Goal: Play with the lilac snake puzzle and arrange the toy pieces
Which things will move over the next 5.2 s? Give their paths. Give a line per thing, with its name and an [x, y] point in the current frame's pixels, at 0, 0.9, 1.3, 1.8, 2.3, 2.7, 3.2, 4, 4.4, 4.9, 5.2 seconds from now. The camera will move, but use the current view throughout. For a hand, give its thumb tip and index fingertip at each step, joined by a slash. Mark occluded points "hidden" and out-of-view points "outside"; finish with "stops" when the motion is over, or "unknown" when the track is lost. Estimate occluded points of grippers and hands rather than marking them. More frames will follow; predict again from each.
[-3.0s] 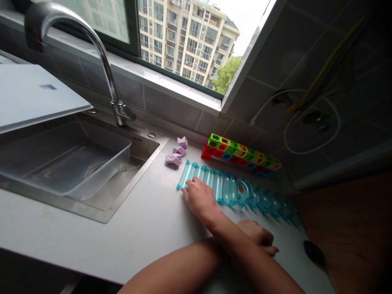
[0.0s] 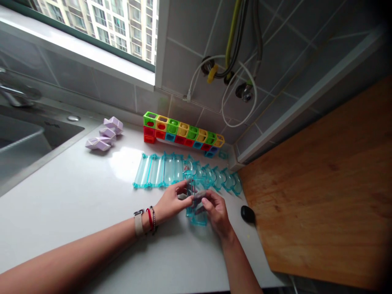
straight teal half-tube: [192, 202] [183, 203] [189, 202] [194, 197] [201, 197] [201, 196] [200, 211] [197, 217] stops
straight teal half-tube: [200, 203] [201, 203] [196, 199] [198, 196] [204, 193] [204, 194] [201, 205] [198, 211] stops
straight teal half-tube: [141, 171] [141, 171] [141, 171] [141, 171] [141, 171] [141, 171] [141, 171] [142, 172] [136, 174] [133, 187] [113, 183]
straight teal half-tube: [154, 171] [154, 171] [154, 171] [154, 171] [154, 171] [154, 171] [154, 171] [154, 171] [154, 171] [142, 183] [132, 178]
left hand: [196, 198]/[197, 190] [193, 187]/[192, 191] [193, 187]/[193, 195] [190, 190]/[193, 181] [193, 203]/[195, 184] [193, 203]/[193, 187] [187, 225]/[191, 196] [151, 171]/[147, 165] [146, 173]/[142, 166] [144, 181]/[140, 174] [125, 182]/[121, 175]
right hand: [203, 200]/[198, 198] [205, 201]/[207, 201] [195, 207]/[204, 185] [198, 205]/[201, 185] [202, 204]/[204, 187] [202, 206]/[202, 189] [219, 188]/[212, 191] [226, 188]/[211, 191] [226, 188]/[214, 191] [144, 185]/[149, 174] [146, 180]/[150, 174]

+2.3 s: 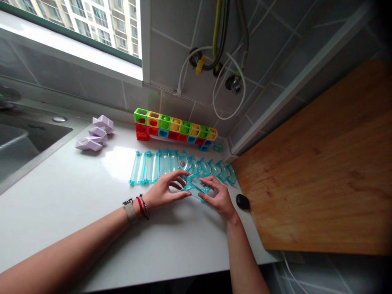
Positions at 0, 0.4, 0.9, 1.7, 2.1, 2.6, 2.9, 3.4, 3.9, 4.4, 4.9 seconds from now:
straight teal half-tube: [197, 189] [198, 188] [197, 202] [195, 208] stops
straight teal half-tube: [200, 185] [199, 186] [198, 196] [195, 203] stops
straight teal half-tube: [136, 167] [136, 167] [136, 167] [137, 170] [132, 172] [129, 185] [107, 182] [113, 219] outside hidden hidden
straight teal half-tube: [149, 167] [149, 167] [149, 167] [149, 167] [149, 167] [139, 181] [127, 178] [141, 202] [144, 252] outside outside
left hand: [189, 195]/[190, 176] [189, 194]/[189, 180] [184, 215]/[187, 188] [146, 168]/[141, 162] [141, 170]/[136, 164] [139, 178]/[135, 171] [121, 180]/[115, 174] [104, 234]/[114, 227] outside unknown
right hand: [199, 195]/[199, 179] [198, 196]/[198, 181] [214, 179]/[207, 183] [220, 178]/[207, 183] [220, 178]/[209, 182] [139, 181]/[144, 171] [141, 176]/[145, 170] [130, 229]/[120, 221] outside unknown

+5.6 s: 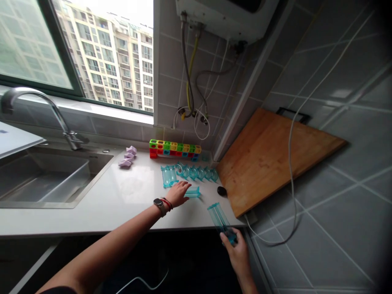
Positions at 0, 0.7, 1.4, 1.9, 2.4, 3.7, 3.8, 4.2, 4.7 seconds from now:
straight teal half-tube: [190, 194] [159, 207] [161, 205] [149, 200] [148, 200] [130, 188] stops
straight teal half-tube: [191, 191] [161, 207] [163, 204] [151, 200] [149, 200] [134, 190] stops
straight teal half-tube: [221, 225] [199, 205] [169, 207] [156, 201] [154, 201] [139, 190] stops
straight teal half-tube: [224, 222] [201, 204] [172, 206] [158, 200] [156, 201] [144, 191] stops
wavy teal half-tube: [166, 176] [166, 176] [166, 176] [166, 176] [166, 176] [166, 176] [166, 176] [174, 191] [176, 203]
wavy teal half-tube: [173, 175] [173, 175] [173, 175] [173, 175] [173, 175] [171, 170] [172, 170] [182, 187] [194, 200]
left hand: [189, 199]/[192, 187] [159, 201]/[153, 194] [163, 199]/[161, 198] [146, 193]/[147, 189] [146, 192]/[145, 188] [153, 211]/[159, 208] [154, 212]/[160, 211] [168, 193]/[169, 193] [177, 203]/[175, 194]
right hand: [223, 234]/[227, 231] [200, 201]/[203, 198] [171, 204]/[171, 199] [158, 201]/[157, 202] [154, 201]/[154, 202] [166, 174]/[167, 177] [167, 173]/[167, 178] [180, 185]/[179, 192] [191, 198]/[189, 204]

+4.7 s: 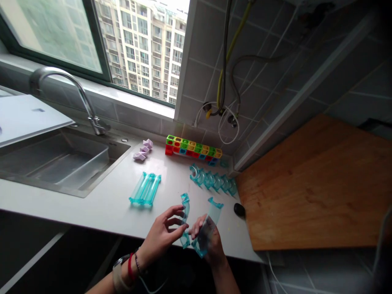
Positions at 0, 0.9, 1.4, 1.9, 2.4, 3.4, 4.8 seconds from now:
wavy teal half-tube: [185, 220] [186, 229] [185, 227] [175, 219] [162, 194] [161, 188] [161, 188]
wavy teal half-tube: [208, 225] [195, 225] [194, 224] [181, 217] [166, 194] [164, 189] [164, 189]
curved teal half-tube: [194, 173] [194, 173] [194, 173] [194, 173] [194, 173] [194, 172] [189, 210]
curved teal half-tube: [200, 176] [200, 176] [200, 176] [200, 176] [200, 176] [203, 174] [208, 208]
left hand: [187, 225]/[186, 209] [188, 229]/[187, 213] [186, 227]/[186, 212] [179, 215]/[179, 204] [151, 212]/[154, 204] [156, 206]/[159, 186] [194, 215]/[188, 217]
right hand: [204, 223]/[200, 228] [196, 221]/[191, 225] [195, 221]/[190, 223] [185, 218]/[183, 222] [168, 192]/[167, 195] [194, 176]/[195, 172] [213, 213]/[212, 214]

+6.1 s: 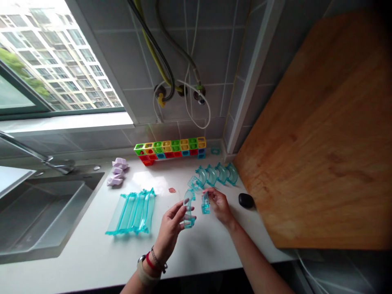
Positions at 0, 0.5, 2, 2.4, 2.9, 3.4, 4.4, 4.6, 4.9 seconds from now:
curved teal half-tube: [189, 207] [192, 210] [183, 202] [182, 201] [179, 206] [159, 210] stops
curved teal half-tube: [206, 203] [202, 210] [190, 201] [188, 200] [182, 202] [161, 208] stops
small teal connector piece: [194, 183] [194, 183] [194, 183] [194, 183] [194, 183] [194, 183] [189, 193] [181, 233] [200, 216]
left hand: [186, 206]/[189, 200] [190, 206]/[193, 207] [187, 212]/[178, 208] [184, 211]/[176, 207] [174, 244]/[177, 242] [165, 263]/[168, 265] [168, 286]/[173, 274] [170, 268]/[163, 239] [199, 233]/[192, 206]
right hand: [206, 194]/[203, 194] [203, 197]/[200, 197] [195, 223]/[192, 206] [192, 223]/[191, 200] [185, 221]/[183, 204] [162, 226]/[161, 210] [184, 204]/[192, 188] [184, 241]/[181, 231] [200, 218]/[203, 218]

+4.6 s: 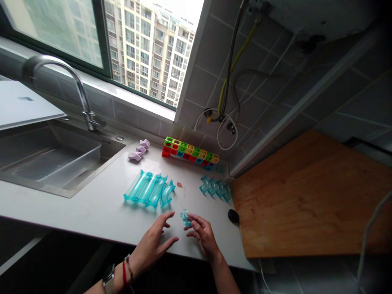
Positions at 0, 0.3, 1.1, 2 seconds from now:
small teal connector piece: [186, 217] [204, 210] hidden [214, 168]
left hand: [175, 238]/[176, 215] [202, 222]/[204, 200] [200, 200]/[204, 202] [198, 195]/[201, 194]
right hand: [192, 222]/[187, 216] [209, 209]/[205, 213] [217, 170]/[220, 168] [202, 195]/[202, 192]

